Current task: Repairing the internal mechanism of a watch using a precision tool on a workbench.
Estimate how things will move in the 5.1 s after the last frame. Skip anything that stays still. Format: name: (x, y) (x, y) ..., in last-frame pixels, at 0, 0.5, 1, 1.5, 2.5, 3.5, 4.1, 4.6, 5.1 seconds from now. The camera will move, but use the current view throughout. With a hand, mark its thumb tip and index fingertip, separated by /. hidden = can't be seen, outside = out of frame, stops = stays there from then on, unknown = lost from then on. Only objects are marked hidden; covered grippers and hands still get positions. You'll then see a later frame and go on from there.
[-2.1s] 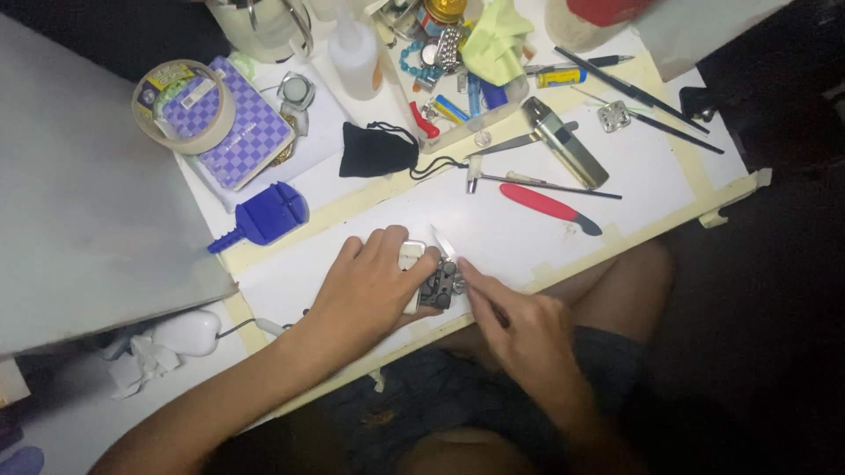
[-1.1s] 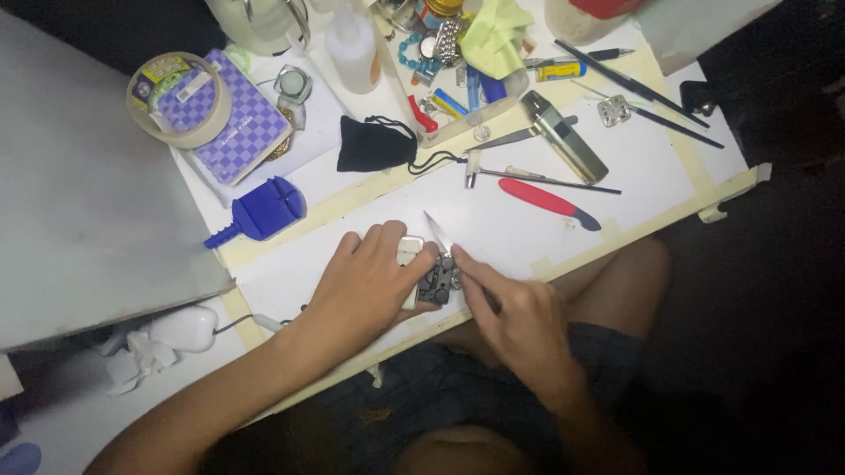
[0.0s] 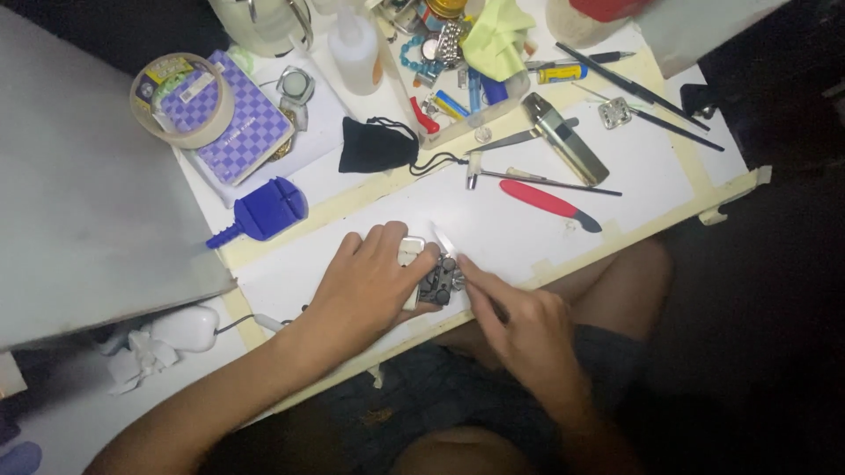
slim pointed metal file: (453, 252) (448, 240) (458, 252) (460, 255) (489, 251) (460, 262) (452, 254) stops
right hand: (474, 292)/(463, 259) (468, 282)/(458, 248) (478, 288)/(465, 257) (476, 294)/(467, 261) (506, 291)/(493, 262) (477, 303)/(472, 272) (474, 292)/(463, 262) (477, 301)/(469, 267) (475, 293)/(464, 262)

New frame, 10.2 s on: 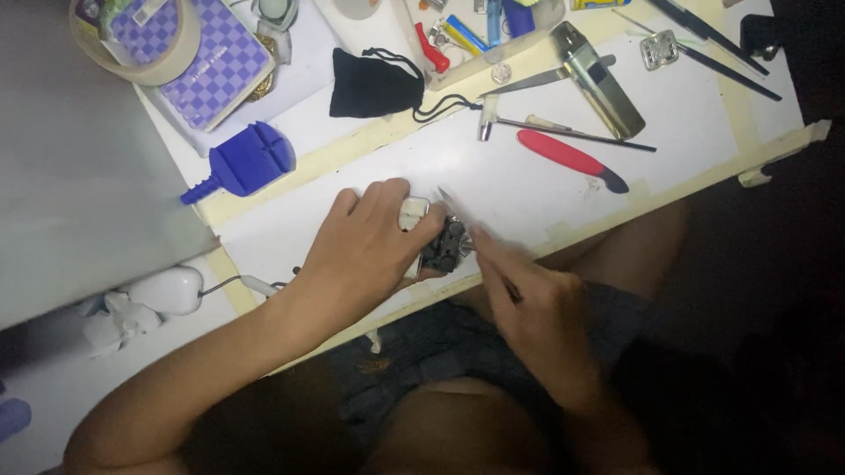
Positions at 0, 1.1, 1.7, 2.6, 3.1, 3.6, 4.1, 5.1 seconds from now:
slim pointed metal file: (466, 220) (468, 231) (462, 217) (471, 232) (458, 207) (465, 221) (472, 238) (470, 235)
left hand: (433, 270)/(438, 206) (399, 225)/(429, 206) (400, 233)/(428, 209) (390, 239)/(432, 209) (396, 243)/(432, 212) (407, 265)/(438, 218) (424, 262)/(440, 218) (429, 274)/(441, 219)
right hand: (482, 260)/(474, 230) (481, 277)/(475, 243) (474, 265)/(472, 226) (484, 277)/(477, 243) (473, 250)/(467, 216) (479, 266)/(473, 231) (483, 282)/(481, 249) (484, 281)/(481, 250)

